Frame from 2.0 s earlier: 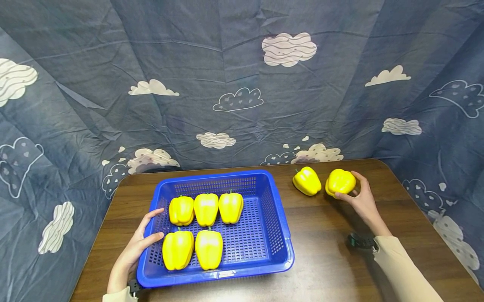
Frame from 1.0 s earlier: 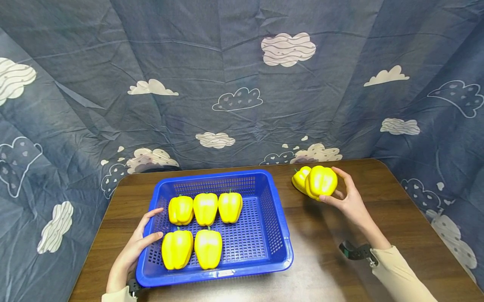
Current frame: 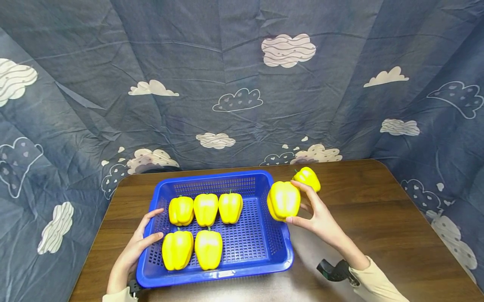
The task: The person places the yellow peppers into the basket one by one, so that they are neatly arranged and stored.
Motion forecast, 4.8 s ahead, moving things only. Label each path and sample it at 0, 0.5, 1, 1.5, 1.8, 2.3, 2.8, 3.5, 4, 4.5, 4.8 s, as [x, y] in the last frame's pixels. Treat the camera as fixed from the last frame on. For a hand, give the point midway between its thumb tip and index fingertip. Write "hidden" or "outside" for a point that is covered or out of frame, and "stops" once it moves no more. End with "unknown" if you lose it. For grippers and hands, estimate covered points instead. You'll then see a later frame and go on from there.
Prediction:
yellow bell pepper: [284, 200] [269, 211] [259, 222] [248, 231] [244, 234] [237, 240] [234, 245] stops
right hand: [295, 199] [279, 209] [267, 219] [257, 228] [254, 231] [247, 238] [244, 241] [245, 238] [253, 227] [267, 216] [279, 207]

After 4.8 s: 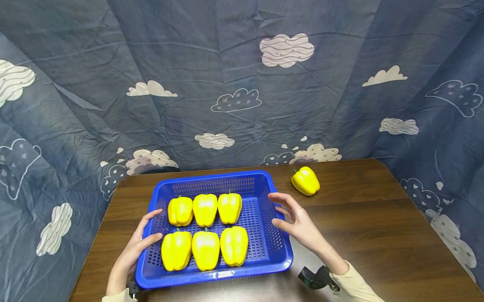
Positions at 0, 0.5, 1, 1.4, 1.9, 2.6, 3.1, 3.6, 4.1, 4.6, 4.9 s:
yellow bell pepper: [306, 181] [306, 181] [306, 181] [305, 181] [302, 181] [302, 182] [302, 181] [302, 181] [301, 182] [294, 185] [289, 186]
right hand: [278, 207] [301, 195] [314, 187] [318, 184] [318, 188] [314, 180] [310, 181] [312, 180] [311, 180] [305, 183] [300, 185]

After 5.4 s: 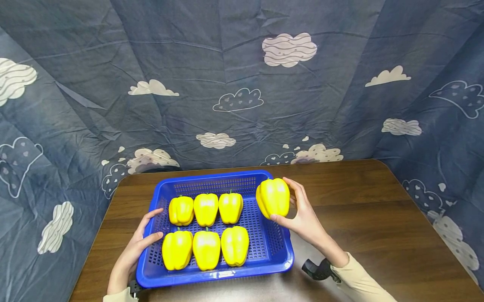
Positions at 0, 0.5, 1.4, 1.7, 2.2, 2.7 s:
yellow bell pepper: [273, 198] [263, 209] [256, 216] [255, 217] [254, 219] [253, 221]
right hand: [284, 196] [271, 205] [260, 214] [260, 215] [259, 217] [259, 219]

